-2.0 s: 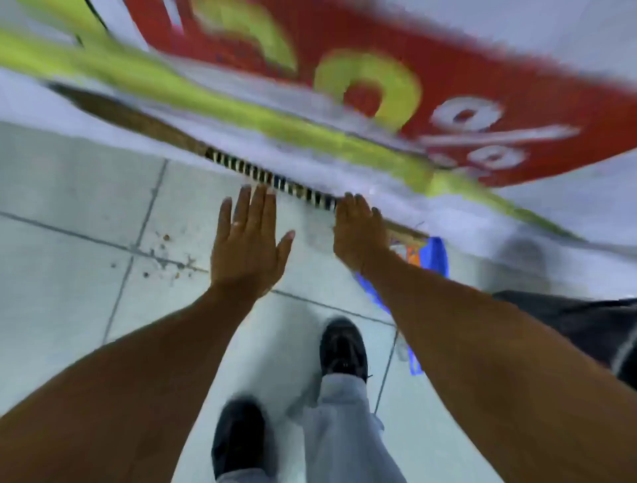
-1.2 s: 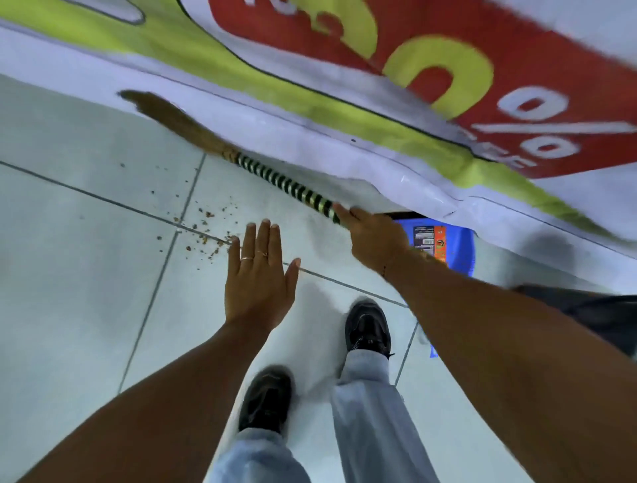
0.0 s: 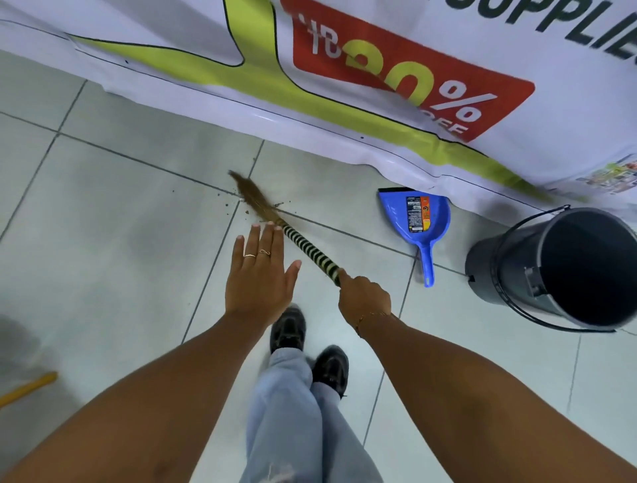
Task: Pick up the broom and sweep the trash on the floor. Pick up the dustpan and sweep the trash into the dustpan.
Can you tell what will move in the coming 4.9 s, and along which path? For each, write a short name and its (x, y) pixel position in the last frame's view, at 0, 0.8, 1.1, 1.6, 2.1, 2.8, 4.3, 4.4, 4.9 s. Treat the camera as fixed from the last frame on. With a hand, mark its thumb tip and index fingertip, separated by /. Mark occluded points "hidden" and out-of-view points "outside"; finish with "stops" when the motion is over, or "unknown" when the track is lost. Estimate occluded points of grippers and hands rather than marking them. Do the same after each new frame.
grass broom with striped handle: (307, 248) (244, 296) (225, 246) (232, 207) (146, 230) (197, 287) (329, 187) (352, 186) (439, 187)
pile of brown trash crumbs: (261, 207) (243, 204) (237, 207) stops
left hand: (294, 260)/(270, 236) (209, 287)/(191, 262) (177, 261)/(161, 235) (187, 255)/(172, 231) (135, 239)/(117, 218) (126, 273)/(110, 245) (293, 218)/(274, 200) (312, 221)/(295, 203) (435, 255)/(428, 263)
right hand: (347, 286)/(342, 267) (269, 347)/(273, 333) (280, 309)/(282, 287) (299, 246)/(297, 235) (200, 286)/(204, 269) (235, 367)/(243, 343) (376, 229)/(357, 216) (395, 237)/(377, 221) (450, 233)/(452, 234)

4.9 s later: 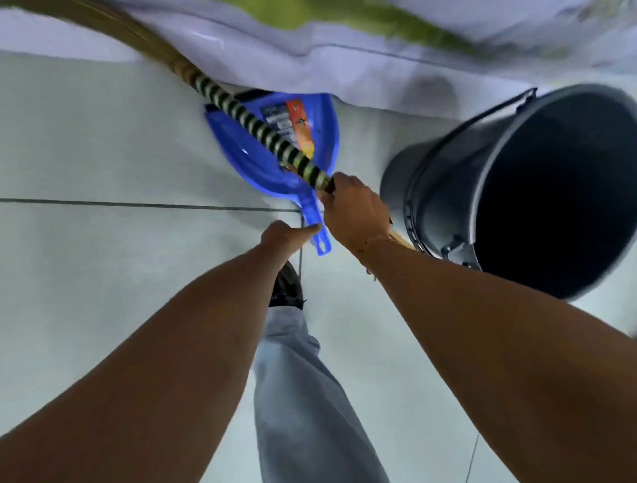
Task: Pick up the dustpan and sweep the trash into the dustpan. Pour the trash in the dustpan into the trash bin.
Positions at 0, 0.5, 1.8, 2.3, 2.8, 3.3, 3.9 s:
grass broom with striped handle: (249, 121) (208, 205) (105, 275) (100, 280) (132, 280) (68, 277) (278, 251)
blue plastic dustpan: (282, 149) (225, 211) outside outside outside outside (128, 146)
pile of brown trash crumbs: outside outside hidden (7, 318) (76, 305) (70, 274) (233, 184)
left hand: (316, 222)/(308, 238) (233, 285)/(213, 270) outside outside outside outside outside
right hand: (323, 191)/(333, 184) (284, 271)/(283, 255) (151, 295)/(123, 260) (146, 299)/(114, 266) (179, 321)/(155, 282) (132, 327)/(108, 289) (292, 317)/(297, 255)

